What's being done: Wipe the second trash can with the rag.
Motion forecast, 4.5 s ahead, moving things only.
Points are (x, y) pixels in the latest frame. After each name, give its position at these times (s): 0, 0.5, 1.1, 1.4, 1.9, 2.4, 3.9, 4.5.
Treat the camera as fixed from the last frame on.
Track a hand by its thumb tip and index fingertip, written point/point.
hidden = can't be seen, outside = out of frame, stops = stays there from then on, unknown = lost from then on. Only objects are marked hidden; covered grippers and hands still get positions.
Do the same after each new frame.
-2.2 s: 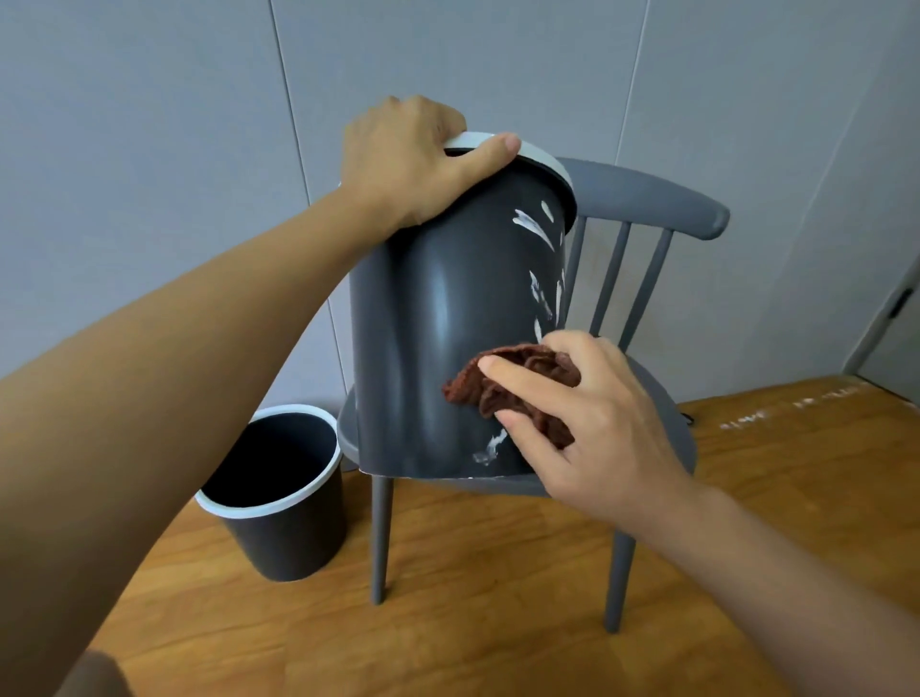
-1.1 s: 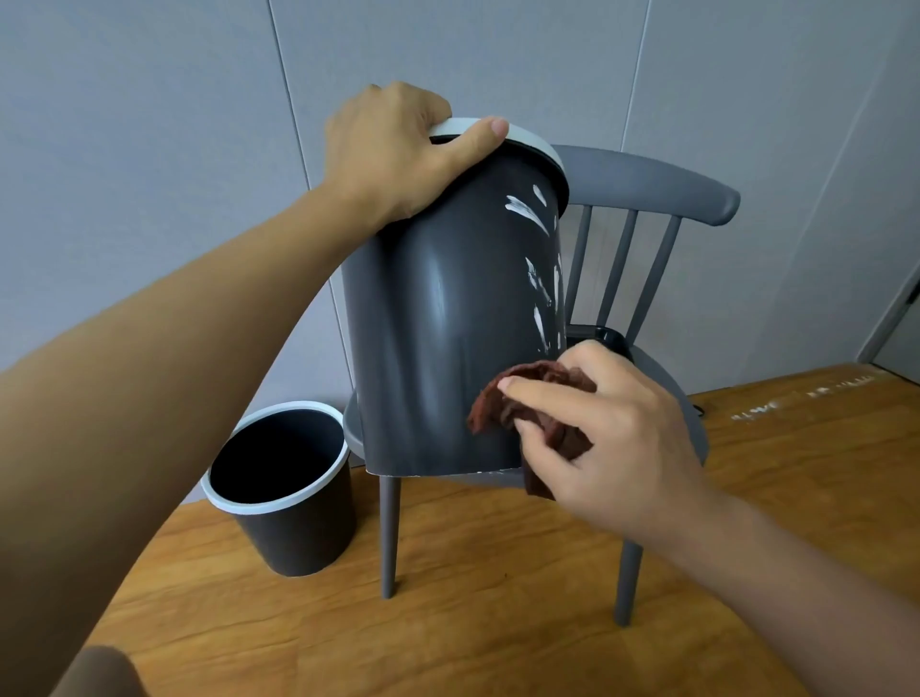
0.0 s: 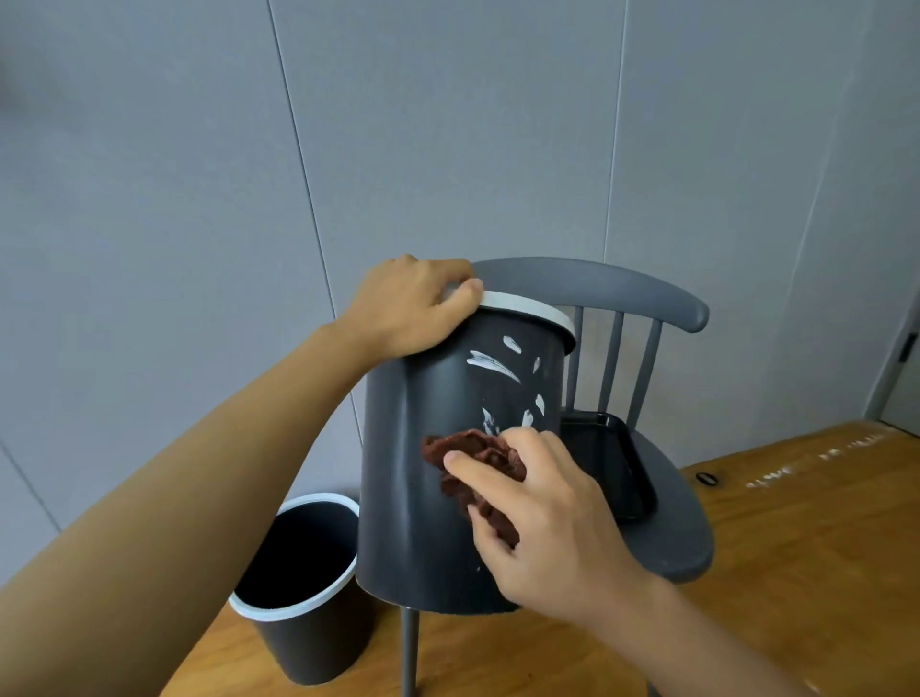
black trash can with white rim: (453, 446) (439, 443) (435, 446) (431, 446) (431, 439) (428, 441) stops
brown rag: (477, 474) (522, 345) (495, 348) (474, 388) (483, 341) (473, 351) (453, 367) (477, 336)
left hand: (470, 281)/(459, 301) (450, 279)/(405, 309) (437, 276)/(397, 309) (429, 277)/(387, 310) (425, 273)/(391, 312) (423, 274)/(396, 314) (415, 273)/(391, 313) (410, 276)/(375, 314)
right hand: (479, 513)/(457, 451) (500, 365)/(513, 312) (479, 361)/(491, 321) (462, 395)/(458, 373) (471, 347)/(462, 317) (458, 360)/(440, 336) (443, 376)/(416, 371) (466, 336)/(451, 311)

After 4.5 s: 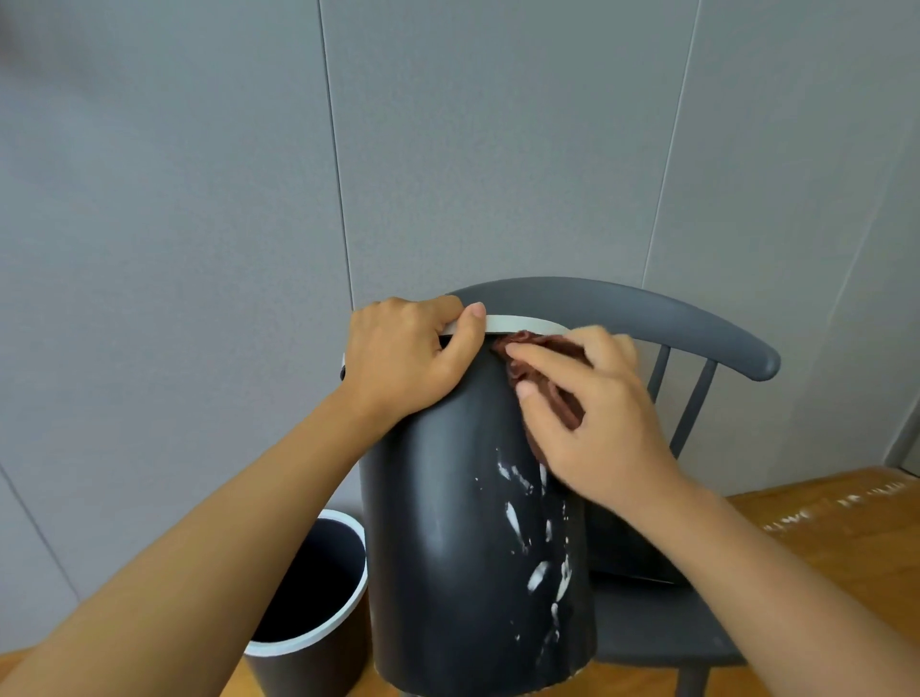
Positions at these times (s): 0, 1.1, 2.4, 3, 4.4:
black trash can with white rim: (471, 503) (489, 499) (486, 482) (486, 475) (474, 468)
brown rag: (543, 381) (599, 406) (563, 438) (563, 516) (545, 449)
left hand: (470, 304)/(424, 345) (461, 307)/(417, 350) (473, 309)/(422, 332) (550, 314)/(491, 330) (527, 306)/(472, 322)
right hand: (530, 380)/(512, 348) (578, 379)/(561, 349) (552, 449)/(549, 391) (544, 531)/(532, 487) (532, 460)/(532, 390)

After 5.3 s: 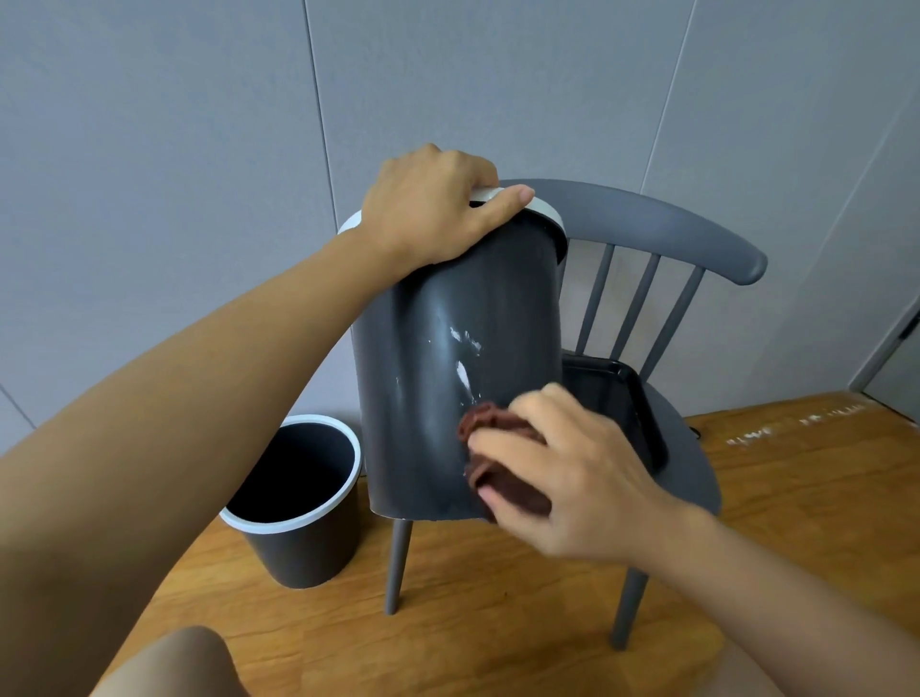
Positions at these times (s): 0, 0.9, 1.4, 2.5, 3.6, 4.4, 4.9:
brown rag: (503, 457) (484, 305) (491, 329) (538, 398) (510, 452) (497, 526) (494, 542)
left hand: (525, 183)/(467, 205) (527, 186)/(475, 206) (546, 187)/(498, 197) (509, 182)/(453, 206) (533, 185)/(481, 199) (534, 188)/(484, 206) (521, 185)/(461, 205)
right hand: (479, 480)/(476, 430) (462, 303)/(455, 264) (469, 331)/(457, 291) (520, 385)/(510, 347) (491, 455)/(473, 414) (478, 543)/(465, 511) (474, 547)/(466, 517)

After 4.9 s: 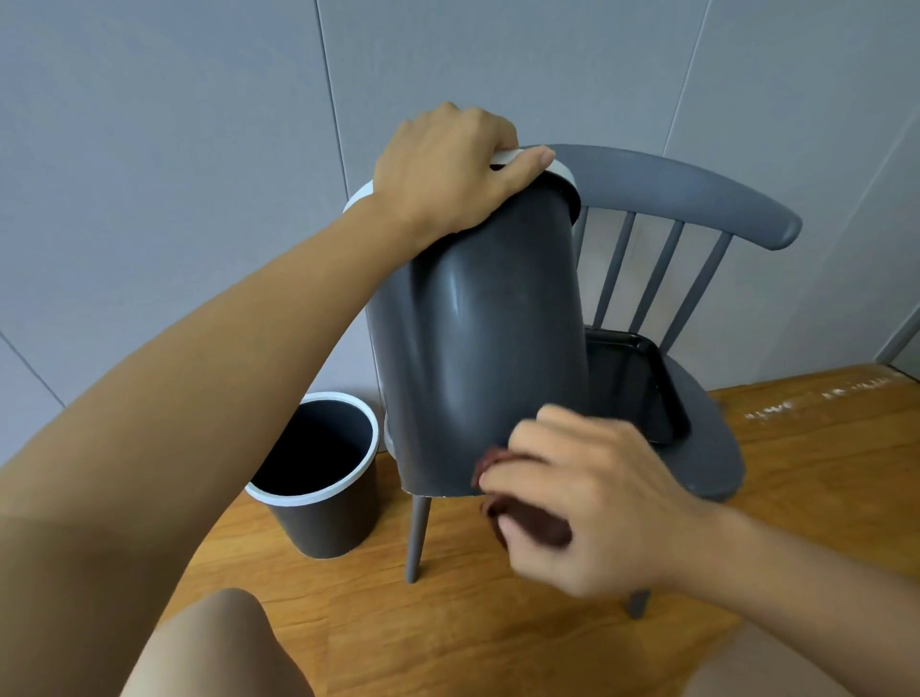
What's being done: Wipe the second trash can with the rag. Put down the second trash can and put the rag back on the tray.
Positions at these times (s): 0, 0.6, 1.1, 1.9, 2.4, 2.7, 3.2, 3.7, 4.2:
black trash can with white rim: (479, 323) (471, 331) (459, 343) (459, 353) (464, 339) (466, 342) (246, 357) (58, 540) (134, 546)
brown rag: (520, 509) (520, 500) (525, 379) (581, 311) (524, 504) (558, 341) (385, 475) (225, 503) (195, 572)
left hand: (544, 144)/(480, 169) (522, 142)/(465, 171) (484, 138)/(449, 175) (466, 137)/(437, 183) (482, 138)/(452, 180) (487, 140)/(443, 185) (179, 161)/(132, 197) (44, 417)/(11, 435) (122, 556)/(118, 557)
right hand: (500, 513)/(491, 484) (501, 511)/(487, 488) (501, 372)/(482, 344) (586, 253)/(569, 223) (505, 493)/(484, 457) (550, 314)/(536, 270) (364, 443)/(342, 412) (193, 469)/(183, 445) (158, 545)/(161, 508)

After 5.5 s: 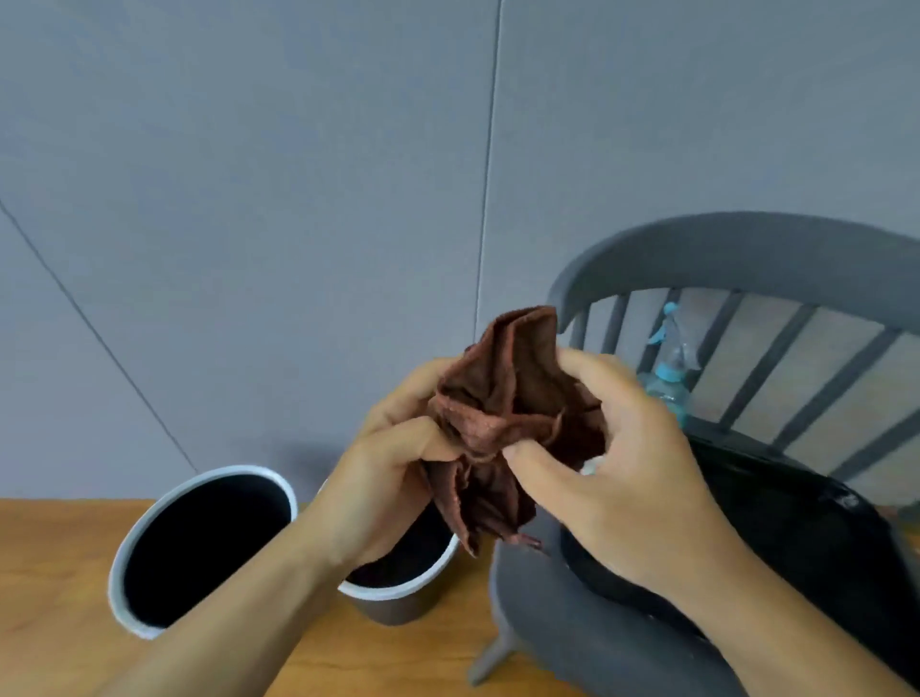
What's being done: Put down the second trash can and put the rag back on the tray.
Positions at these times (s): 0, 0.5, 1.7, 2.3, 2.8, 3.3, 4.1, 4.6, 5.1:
brown rag: (506, 420) hidden hidden outside outside (762, 544) (756, 558) (785, 577) (769, 597)

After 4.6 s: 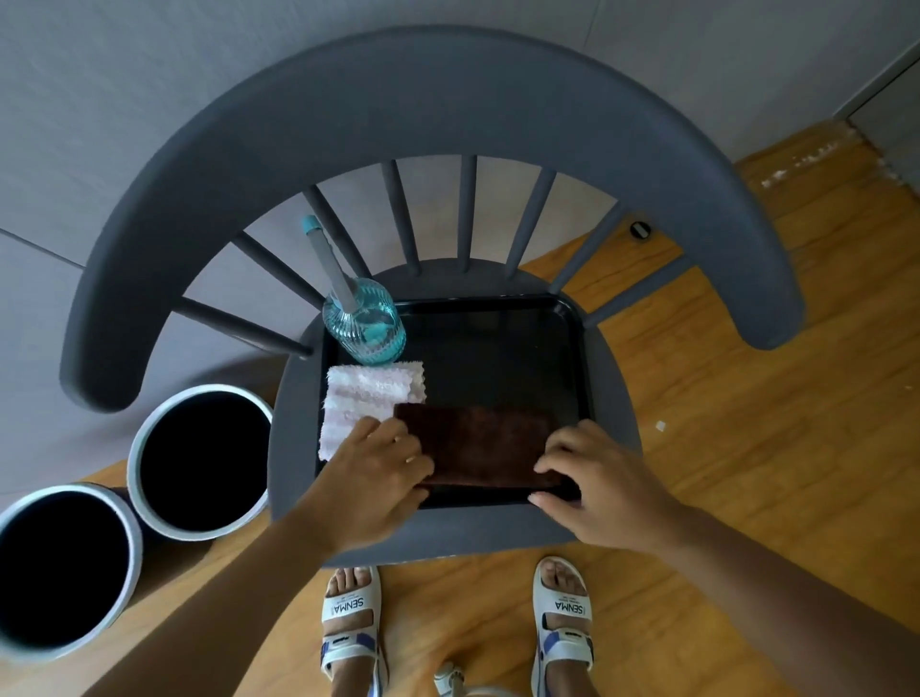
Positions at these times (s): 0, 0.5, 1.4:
brown rag: (477, 446) (479, 447) (497, 343)
left hand: (423, 482)/(419, 474) (428, 441)/(431, 409) (460, 374)/(466, 330)
right hand: (536, 485)/(540, 470) (520, 441)/(528, 407) (545, 369)/(550, 332)

